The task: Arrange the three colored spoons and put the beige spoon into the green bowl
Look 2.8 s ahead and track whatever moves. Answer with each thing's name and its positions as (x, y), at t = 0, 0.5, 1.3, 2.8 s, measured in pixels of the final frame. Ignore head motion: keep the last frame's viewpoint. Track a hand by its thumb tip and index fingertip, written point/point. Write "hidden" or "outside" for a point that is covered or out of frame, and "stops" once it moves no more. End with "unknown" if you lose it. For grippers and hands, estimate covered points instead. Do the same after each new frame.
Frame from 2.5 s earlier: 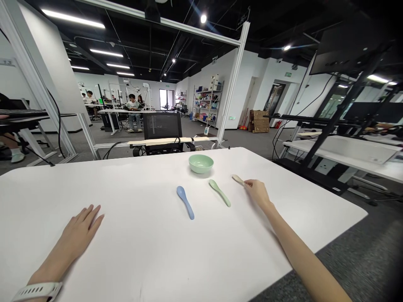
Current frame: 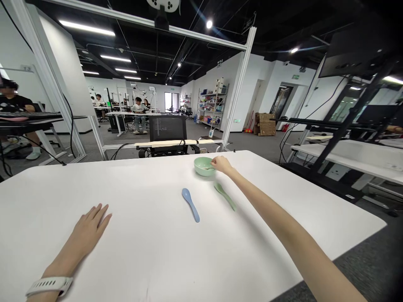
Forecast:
beige spoon: (210, 168) (209, 154) (230, 184) (230, 184)
green spoon: (225, 195) (225, 195) (225, 195) (192, 206)
blue spoon: (190, 204) (190, 204) (190, 204) (220, 192)
left hand: (106, 218)/(106, 207) (109, 217)/(106, 207) (109, 216)/(110, 205) (184, 206)/(192, 199)
right hand: (212, 163)/(212, 164) (213, 160)/(214, 161) (230, 192)/(234, 195) (222, 196)/(224, 198)

